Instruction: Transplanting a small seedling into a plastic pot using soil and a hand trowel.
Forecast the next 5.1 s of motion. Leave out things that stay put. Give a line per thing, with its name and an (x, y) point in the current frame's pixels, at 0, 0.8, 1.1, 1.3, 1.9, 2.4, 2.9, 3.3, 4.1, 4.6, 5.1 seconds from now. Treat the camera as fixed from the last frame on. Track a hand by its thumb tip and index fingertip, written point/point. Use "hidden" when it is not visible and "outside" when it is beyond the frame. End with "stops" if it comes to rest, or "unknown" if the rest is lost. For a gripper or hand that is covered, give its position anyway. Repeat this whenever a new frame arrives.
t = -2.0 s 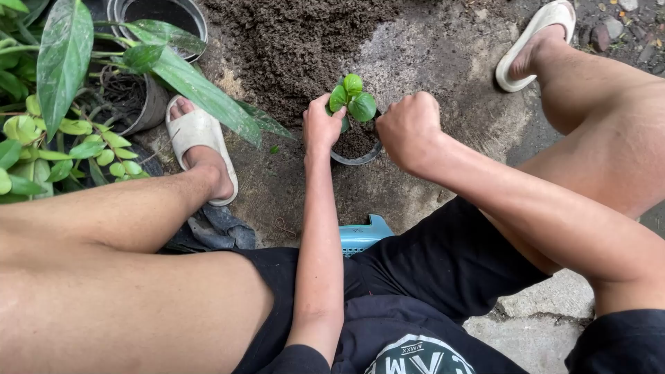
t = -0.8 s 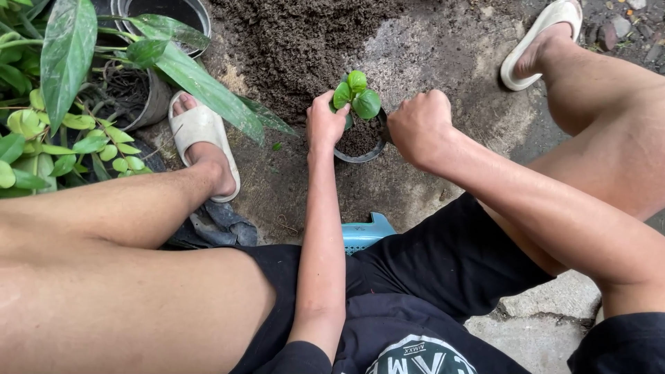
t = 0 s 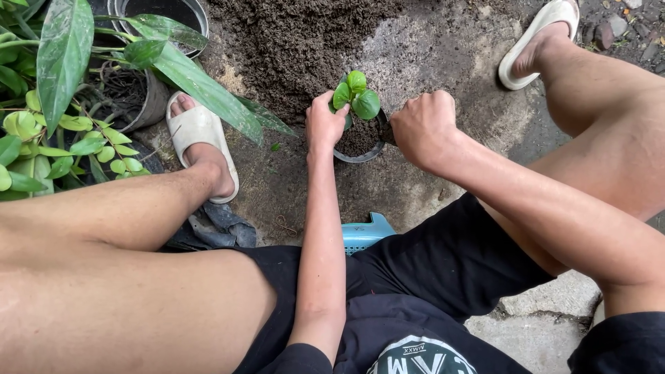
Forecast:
hand trowel: (388, 133) (395, 134) (403, 131) (406, 129) (396, 134) (386, 135) (382, 132) (381, 139) (383, 141) (380, 131) (380, 136)
right hand: (417, 127)/(426, 137) (419, 121)/(432, 136) (433, 117)/(446, 134) (442, 117)/(451, 131) (424, 123)/(431, 135) (414, 124)/(422, 137) (413, 130)/(419, 140) (413, 138)/(418, 145) (415, 131)/(423, 139) (411, 121)/(418, 131) (409, 128)/(414, 138)

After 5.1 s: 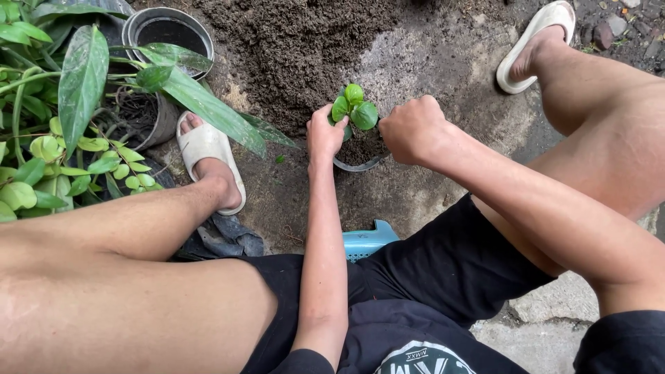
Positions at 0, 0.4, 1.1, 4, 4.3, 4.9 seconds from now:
hand trowel: (376, 143) (371, 144) (366, 151) (411, 139) (408, 113) (380, 141)
right hand: (404, 135)/(410, 144) (402, 141)/(407, 150) (393, 146)/(398, 152) (440, 141)/(442, 148) (439, 104)/(441, 112) (406, 135)/(409, 140)

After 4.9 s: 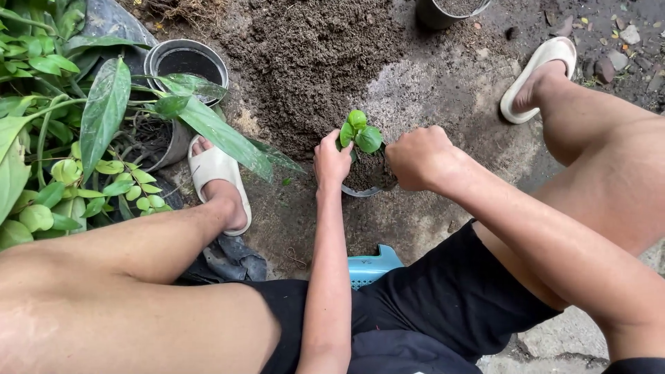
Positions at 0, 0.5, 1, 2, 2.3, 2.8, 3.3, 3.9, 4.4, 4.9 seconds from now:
hand trowel: (382, 171) (372, 177) (371, 177) (387, 171) (422, 129) (376, 111) (360, 137) stops
small green seedling: (359, 133) (361, 131) (360, 133) (361, 138) (375, 151) (398, 162) (403, 168) (401, 164) stops
left hand: (350, 144)/(350, 136) (351, 143)/(352, 136) (351, 142)/(351, 136) (353, 148)/(353, 140) (364, 166)/(360, 147) (396, 201)/(384, 159) (401, 213)/(390, 165) (397, 209)/(401, 164) stops
right hand: (408, 167)/(410, 171) (398, 173)/(403, 180) (397, 172)/(402, 178) (414, 156)/(424, 158) (442, 123)/(458, 130) (398, 117)/(422, 113) (396, 133)/(395, 128) (384, 137)/(394, 129) stops

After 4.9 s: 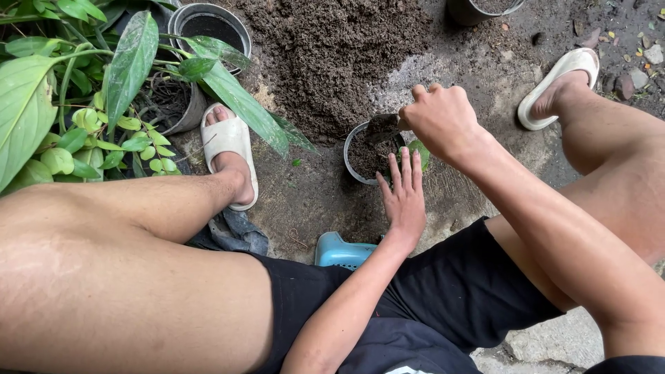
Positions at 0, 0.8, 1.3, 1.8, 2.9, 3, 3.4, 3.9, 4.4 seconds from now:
hand trowel: (386, 126) (380, 123) (387, 121) (375, 134) (375, 151) stops
small green seedling: (417, 155) (416, 152) (416, 152) (410, 157) (399, 169) (398, 168) (398, 168) (397, 170) (397, 165)
left hand: (407, 199)/(417, 154) (404, 198)/(415, 151) (404, 197)/(416, 150) (406, 198)/(416, 155) (425, 201)/(426, 170) stops
right hand: (409, 123)/(419, 119) (414, 123)/(415, 122) (425, 121)/(420, 122) (409, 134)/(403, 135) (403, 143)/(402, 151) (404, 140)/(403, 148) (404, 141)/(404, 149) (405, 143)/(405, 153) (404, 138)/(402, 144)

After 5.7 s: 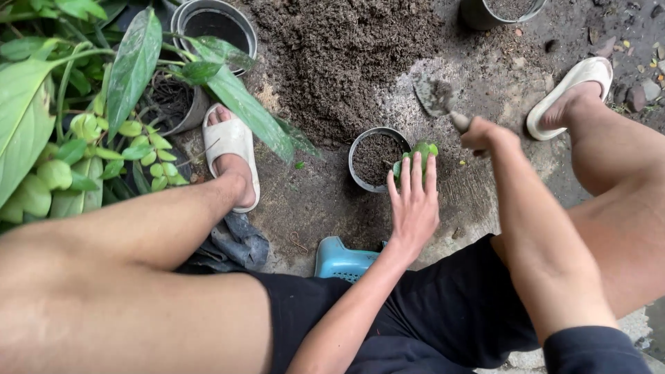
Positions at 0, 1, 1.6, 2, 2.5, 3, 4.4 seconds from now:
hand trowel: (442, 104) (407, 94) (429, 108) (401, 128) (409, 134) (401, 130) (430, 137)
small green seedling: (418, 159) (421, 160) (420, 162) (417, 160) (416, 160) (417, 159) (381, 134)
left hand: (430, 198)/(433, 158) (422, 207)/(431, 161) (435, 211)/(433, 165) (432, 224)/(430, 163) (428, 219)/(432, 162) (423, 209)/(431, 162) (366, 147)/(359, 136)
right hand: (469, 146)/(469, 137) (422, 122)/(430, 112) (482, 119)/(489, 109) (454, 129)/(447, 124) (455, 145)/(436, 134) (450, 132)/(432, 132) (445, 139)/(465, 145)

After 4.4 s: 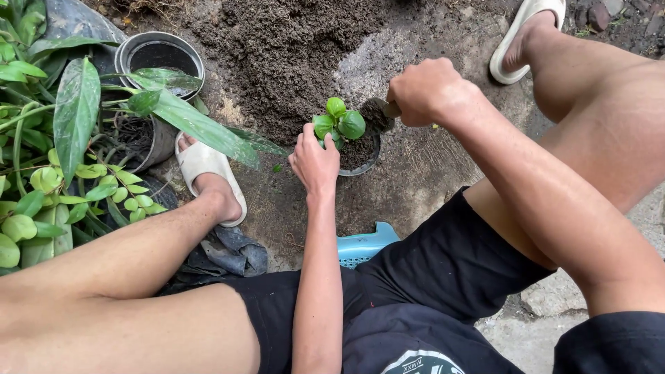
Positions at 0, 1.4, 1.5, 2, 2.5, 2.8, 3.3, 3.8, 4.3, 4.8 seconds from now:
hand trowel: (379, 112) (369, 115) (370, 107) (375, 116) (372, 115) (374, 118) (375, 127) (374, 125) (367, 107) (373, 106)
small green seedling: (338, 122) (338, 121) (336, 120) (340, 122) (338, 120) (340, 119) (341, 121) (341, 120) (344, 122) (356, 126)
left hand: (327, 137)/(318, 129) (326, 135)/(318, 125) (325, 135)/(317, 125) (327, 137)/(319, 126) (327, 137)/(318, 127) (327, 137)/(318, 127) (330, 136)/(320, 126) (330, 136)/(320, 126) (333, 136)/(316, 108) (375, 138)/(349, 115)
right hand: (394, 110)/(415, 111) (391, 109)/(409, 116) (390, 105)/(410, 114) (406, 112)/(408, 114) (403, 116)/(405, 117) (395, 115)/(404, 119) (401, 124)/(405, 123) (401, 118)/(402, 120) (398, 110)/(397, 113) (403, 107)/(403, 107)

